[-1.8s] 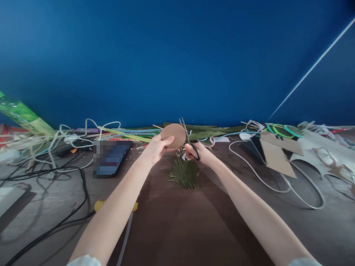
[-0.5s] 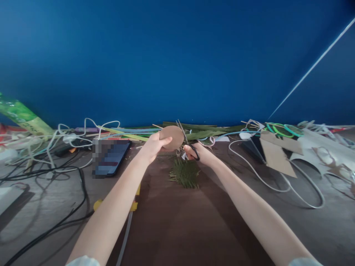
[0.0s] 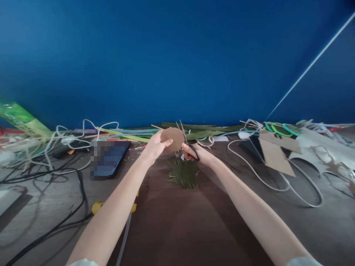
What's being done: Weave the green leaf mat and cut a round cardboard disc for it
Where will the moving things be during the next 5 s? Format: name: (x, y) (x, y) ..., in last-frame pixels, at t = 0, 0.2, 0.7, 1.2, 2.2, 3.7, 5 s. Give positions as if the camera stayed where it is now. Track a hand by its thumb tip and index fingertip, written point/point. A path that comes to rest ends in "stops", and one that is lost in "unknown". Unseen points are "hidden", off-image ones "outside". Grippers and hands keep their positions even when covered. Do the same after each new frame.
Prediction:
round cardboard disc: (172, 140) (172, 139) (171, 138) (171, 141) (172, 137) (170, 139) (170, 132)
left hand: (174, 140)/(170, 131) (174, 139)/(170, 131) (174, 139)/(171, 132) (174, 141)/(171, 131) (162, 133)/(166, 133) (162, 133)/(166, 131) (160, 130)/(164, 130)

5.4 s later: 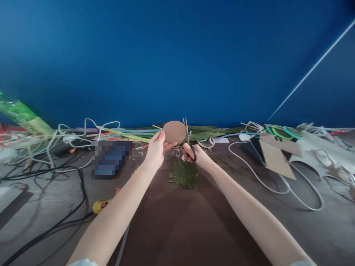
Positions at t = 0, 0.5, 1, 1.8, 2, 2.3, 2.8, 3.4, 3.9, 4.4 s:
round cardboard disc: (175, 133) (173, 129) (176, 129) (179, 133) (181, 136) (178, 141) (172, 130) (176, 132) stops
black-handled scissors: (188, 140) (187, 138) (189, 138) (198, 135) (198, 137) (186, 149) (193, 139) stops
left hand: (165, 132)/(168, 132) (164, 132)/(165, 131) (170, 135)/(169, 133) (170, 135)/(169, 134) (170, 135)/(171, 136) (172, 136)/(176, 137) (169, 136)/(168, 132) (174, 138)/(171, 133) stops
right hand: (183, 143)/(188, 159) (184, 141)/(184, 159) (184, 141)/(185, 158) (186, 141)/(187, 147) (185, 142)/(189, 146) (189, 149)/(185, 147) (186, 140)/(183, 151) (184, 143)/(182, 157) (183, 143)/(185, 157) (185, 141)/(185, 156)

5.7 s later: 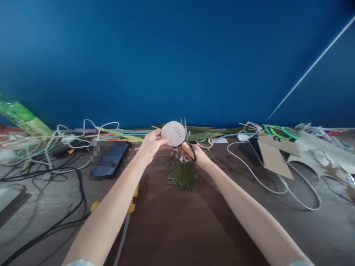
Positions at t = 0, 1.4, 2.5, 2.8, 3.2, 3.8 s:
round cardboard disc: (173, 134) (172, 136) (170, 138) (169, 138) (172, 141) (169, 141)
black-handled scissors: (187, 139) (185, 140) (184, 142) (183, 142) (185, 143) (183, 145)
left hand: (170, 138)/(170, 133) (169, 140)/(170, 132) (167, 140)/(168, 132) (165, 140)/(165, 130) (167, 142)/(168, 133) (164, 141)/(166, 132)
right hand: (182, 142)/(185, 155) (179, 146)/(186, 158) (178, 147)/(184, 161) (177, 148)/(185, 161) (179, 147)/(183, 159) (176, 151)/(186, 162)

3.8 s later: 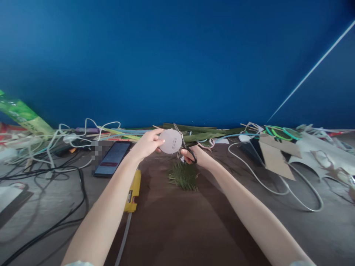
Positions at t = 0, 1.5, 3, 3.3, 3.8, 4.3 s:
black-handled scissors: (185, 145) (185, 147) (186, 150) (187, 148) (193, 139) (197, 137)
left hand: (166, 141)/(168, 131) (165, 142)/(168, 131) (167, 145)/(170, 136) (167, 144)/(168, 140) (171, 142)/(169, 141) (168, 145)/(172, 145)
right hand: (178, 150)/(188, 162) (179, 152)/(191, 163) (179, 155)/(191, 164) (181, 150)/(189, 162) (184, 144)/(182, 154) (187, 142)/(187, 151)

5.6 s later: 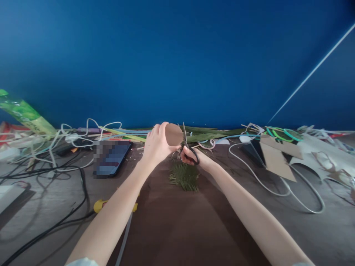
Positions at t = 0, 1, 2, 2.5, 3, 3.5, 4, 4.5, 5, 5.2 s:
black-handled scissors: (186, 143) (185, 143) (186, 144) (186, 143) (185, 142) (189, 141) (201, 142) (188, 141) stops
left hand: (177, 145)/(169, 124) (178, 145)/(167, 126) (178, 144)/(169, 121) (181, 144)/(169, 124) (181, 143)/(168, 125) (174, 142)/(171, 128) (165, 136)/(167, 133) (168, 136)/(167, 131) stops
right hand: (182, 146)/(184, 161) (179, 149)/(185, 161) (181, 146)/(183, 161) (182, 144)/(182, 161) (179, 147)/(185, 160) (182, 145)/(189, 159) (193, 143)/(193, 154) (183, 141)/(178, 156) (182, 144)/(187, 159) (184, 143)/(190, 158)

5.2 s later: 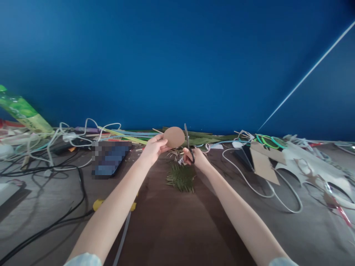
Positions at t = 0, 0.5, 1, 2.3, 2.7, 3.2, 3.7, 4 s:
round cardboard disc: (174, 137) (170, 139) (182, 182) (163, 166) (164, 166) (165, 166) (168, 168) (173, 172)
black-handled scissors: (188, 144) (203, 147) (208, 152) (217, 140) (208, 142) (205, 143) (204, 149) (204, 151)
left hand: (168, 140)/(169, 136) (163, 141)/(165, 137) (180, 173)/(180, 176) (168, 160)/(170, 165) (168, 160)/(168, 167) (169, 164)/(168, 167) (166, 165)/(168, 165) (169, 164)/(168, 168)
right hand: (182, 147)/(187, 161) (194, 156)/(199, 153) (203, 162)/(205, 154) (208, 147)/(210, 143) (202, 148)/(203, 151) (196, 147)/(196, 150) (197, 154)/(198, 157) (196, 155)/(195, 156)

